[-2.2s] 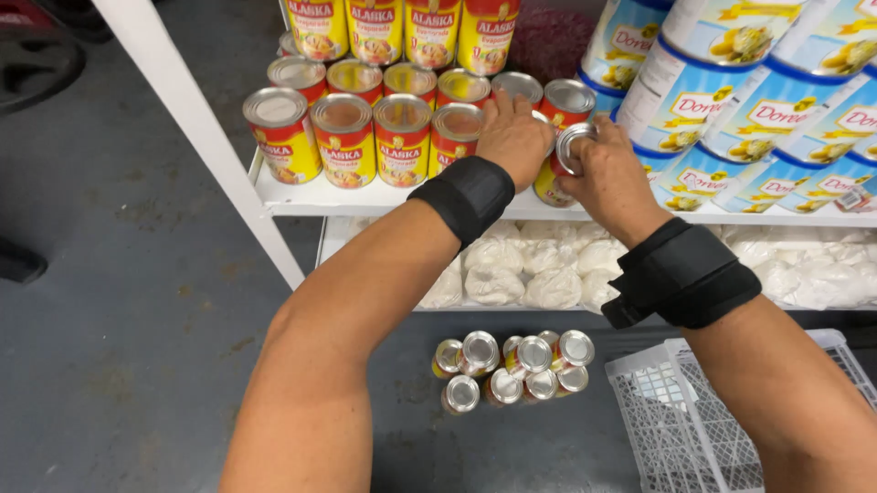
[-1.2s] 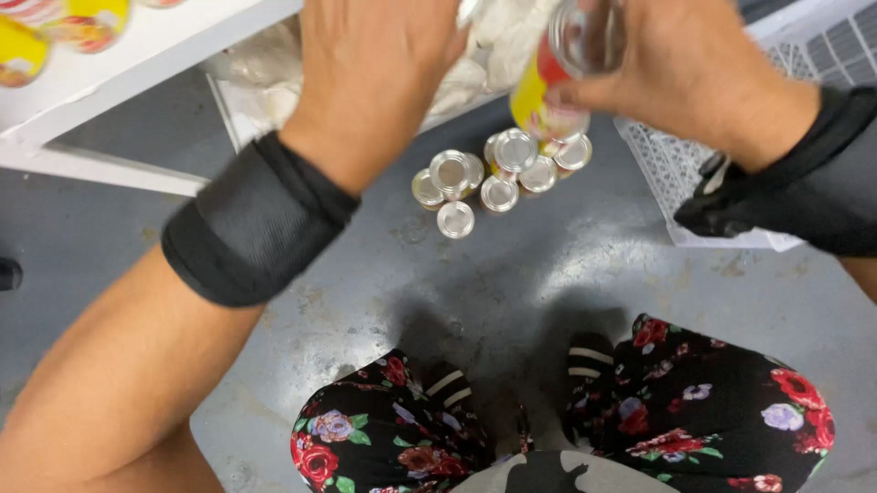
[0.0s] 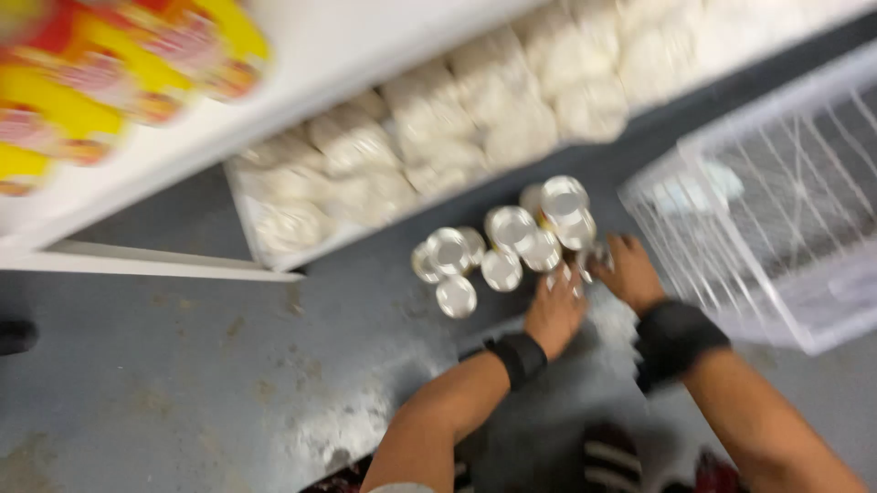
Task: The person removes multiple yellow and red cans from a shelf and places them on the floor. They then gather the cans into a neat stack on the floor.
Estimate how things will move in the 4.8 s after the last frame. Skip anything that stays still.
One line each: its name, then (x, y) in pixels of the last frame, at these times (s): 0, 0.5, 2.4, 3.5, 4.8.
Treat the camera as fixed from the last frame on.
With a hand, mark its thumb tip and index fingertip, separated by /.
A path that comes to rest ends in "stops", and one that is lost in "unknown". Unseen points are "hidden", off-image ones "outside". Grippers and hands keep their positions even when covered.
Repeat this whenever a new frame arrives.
yellow and red Alaska can: (565, 283) (554, 345) stops
yellow and red Alaska can: (592, 263) (602, 280) stops
yellow and red Alaska can: (24, 174) (24, 174) (387, 224) (522, 309) (493, 319)
yellow and red Alaska can: (53, 180) (53, 180) (508, 215) (548, 293) (525, 306)
left hand: (575, 304)/(576, 291) (468, 216)/(489, 170) (409, 267)/(369, 223) (525, 317)/(524, 305) outside
right hand: (590, 260)/(603, 233) (551, 203)/(539, 158) (529, 190)/(544, 141) (556, 317)/(541, 276) (101, 149)/(85, 88)

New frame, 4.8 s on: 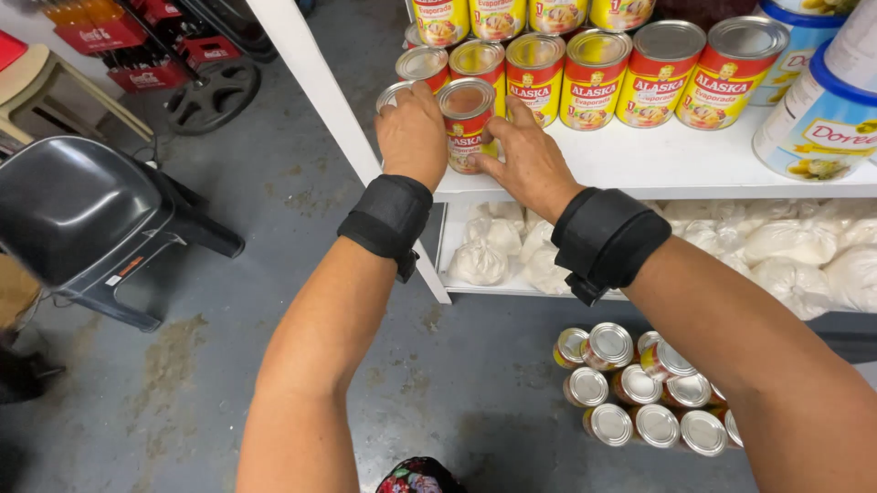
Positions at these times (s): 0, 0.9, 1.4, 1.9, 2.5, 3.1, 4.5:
yellow and red Alaska can: (397, 110) (435, 154) (631, 328) (704, 384) (677, 362) (626, 292) (626, 292)
yellow and red Alaska can: (467, 123) (638, 313) (726, 410) (740, 384) (734, 380) (746, 334) (656, 239)
left hand: (426, 114)/(418, 98) (409, 125)/(399, 120) (592, 361)/(593, 328) (695, 418)/(705, 393) (704, 417)/(711, 390) (588, 304)/(590, 284) (67, 363)/(78, 327)

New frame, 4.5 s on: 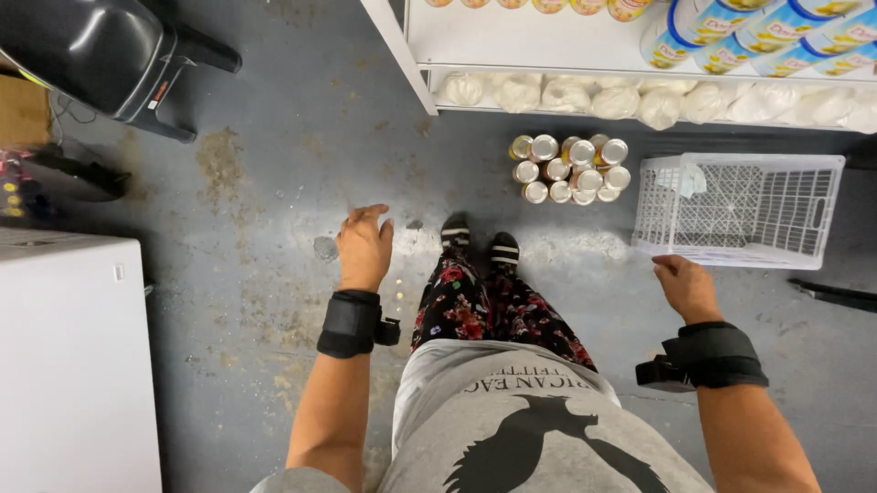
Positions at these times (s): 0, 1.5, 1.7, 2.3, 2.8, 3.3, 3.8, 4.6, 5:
left hand: (389, 221)/(384, 207) (357, 219)/(352, 205) (360, 221)/(355, 208) (379, 217)/(375, 203) (398, 202)/(397, 188) (411, 188)/(411, 174) (437, 183)/(440, 170) outside outside
right hand: (658, 264)/(659, 256) (677, 297)/(678, 290) (682, 286)/(684, 278) (678, 298)/(678, 292) (619, 227)/(621, 215) (576, 185)/(574, 174) (568, 146)/(571, 131) (629, 9)/outside outside

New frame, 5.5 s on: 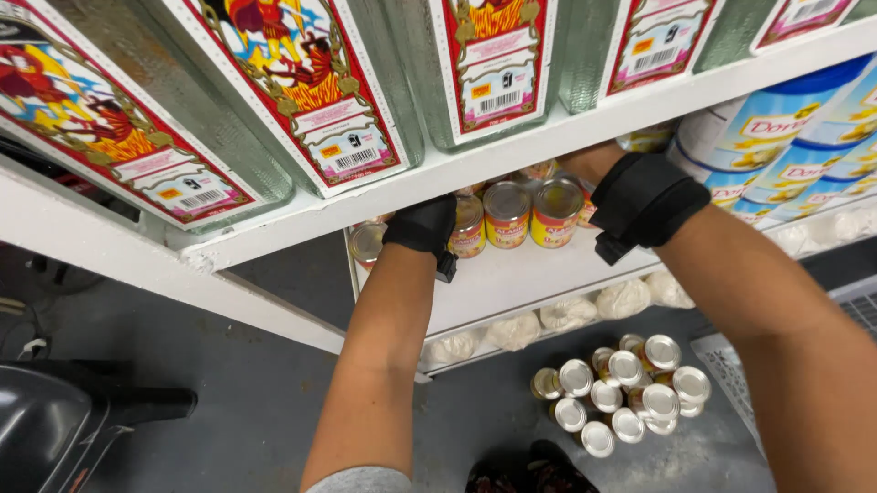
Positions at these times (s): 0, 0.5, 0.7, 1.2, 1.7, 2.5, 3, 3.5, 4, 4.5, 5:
yellow and red Alaska can: hidden hidden hidden (437, 162) (569, 248) (704, 364) (717, 369) (727, 383) (754, 413) (741, 420) (729, 419)
yellow and red Alaska can: (541, 170) (504, 263) (498, 262) (489, 263) (676, 345) (741, 395) (769, 445) (706, 431) (699, 440) (692, 448) (692, 448)
left hand: (476, 147)/(460, 118) (430, 159)/(413, 135) (432, 128)/(416, 107) (447, 135)/(431, 119) (574, 269)/(561, 228) (704, 390)/(719, 346) (715, 396)/(733, 354) (727, 410)/(746, 365) (731, 432)/(791, 392) (720, 403)/(761, 381) (629, 372)/(653, 348)
right hand: (550, 146)/(541, 134) (510, 248)/(514, 240) (511, 263)/(503, 249) (484, 280)/(508, 267) (670, 363)/(695, 329) (727, 408)/(768, 383) (754, 446)/(812, 442) (691, 432)/(729, 426) (745, 427)/(774, 388) (729, 423)/(767, 410) (723, 412)/(767, 392)

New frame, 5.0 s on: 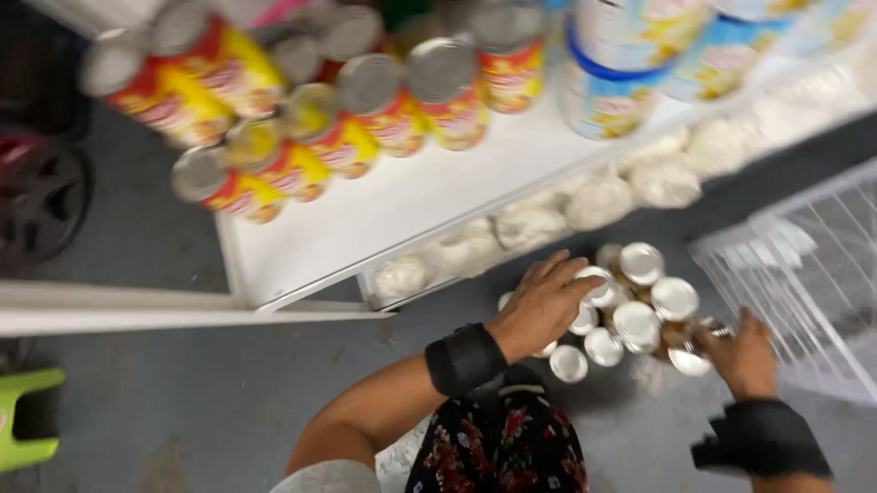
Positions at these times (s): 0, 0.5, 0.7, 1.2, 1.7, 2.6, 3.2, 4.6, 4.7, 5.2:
yellow and red Alaska can: (699, 337) (663, 339) (663, 339) (663, 339) (663, 339) (663, 339) (663, 339) hidden hidden hidden
yellow and red Alaska can: (219, 58) (219, 58) (219, 58) (237, 81) (254, 58) (577, 339) (585, 346) hidden hidden hidden
yellow and red Alaska can: (448, 92) (448, 92) (448, 92) (417, 105) (412, 118) (624, 401) (612, 387) stops
yellow and red Alaska can: (382, 104) (382, 104) (382, 104) (382, 104) (382, 104) (382, 104) (382, 104) (382, 104) (369, 125) (404, 133)
yellow and red Alaska can: (510, 55) (510, 55) (510, 55) (510, 55) (510, 55) (510, 55) (510, 55) (510, 55) (510, 55) (474, 101)
left hand: (566, 303)/(594, 274) (288, 183)/(282, 145) (232, 157)/(207, 116) (225, 22)/(189, 2) (266, 39)/(207, 17) (581, 366)/(602, 311) (579, 363)/(603, 334) (373, 166)/(338, 119) (372, 161)/(338, 111) (409, 148)/(385, 98)
right hand: (693, 330)/(746, 306) (530, 218)/(533, 187) (413, 170)/(410, 113) (410, 117)/(397, 53) (417, 133)/(401, 70) (625, 409)/(656, 380) (602, 394)/(634, 380) (479, 219)/(479, 190) (459, 172)/(456, 137) (457, 150)/(467, 116)

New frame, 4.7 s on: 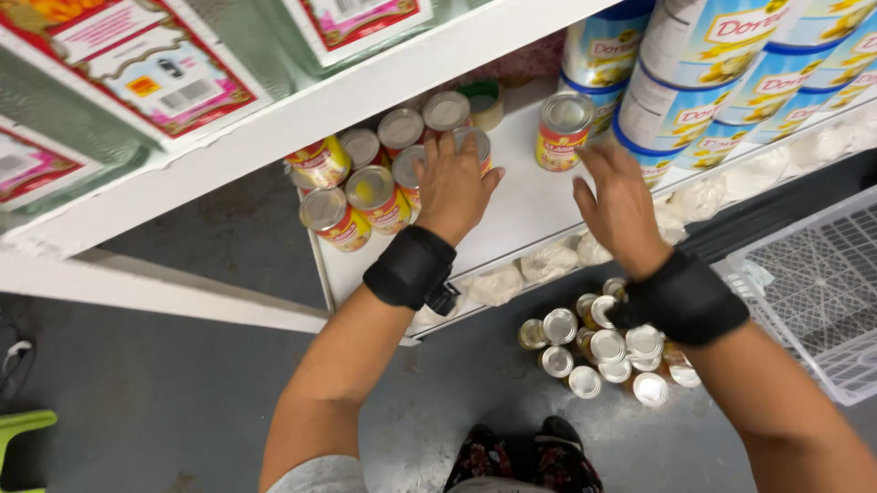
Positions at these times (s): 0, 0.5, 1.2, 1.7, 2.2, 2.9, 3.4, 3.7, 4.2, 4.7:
yellow and red Alaska can: (470, 151) (486, 161) (584, 187) (678, 316) (659, 324) (650, 316) hidden hidden hidden hidden
yellow and red Alaska can: (563, 131) (565, 131) (733, 268) (736, 332) (709, 309) (693, 303) hidden hidden hidden hidden
yellow and red Alaska can: (317, 162) (317, 162) (317, 162) (317, 162) (317, 162) (317, 162) (352, 164) (367, 159) (366, 158) (483, 169)
yellow and red Alaska can: (411, 174) (411, 174) (411, 174) (411, 174) (411, 174) (411, 174) (411, 174) (471, 175) (465, 173) (564, 199)
left hand: (499, 175)/(471, 134) (508, 170)/(487, 128) (601, 219)/(617, 155) (683, 340)/(699, 295) (664, 344)/(670, 304) (584, 278)/(587, 225) (402, 104)/(383, 82) (384, 108)/(364, 91) (398, 109)/(369, 97) (490, 172)/(483, 153)
right hand: (580, 184)/(580, 155) (557, 170)/(570, 142) (713, 283)/(756, 278) (718, 343)/(743, 337) (689, 321)/(712, 304) (686, 301)/(703, 280) (515, 206)/(508, 180) (479, 191)/(484, 175) (466, 190)/(478, 163) (590, 195)/(594, 185)

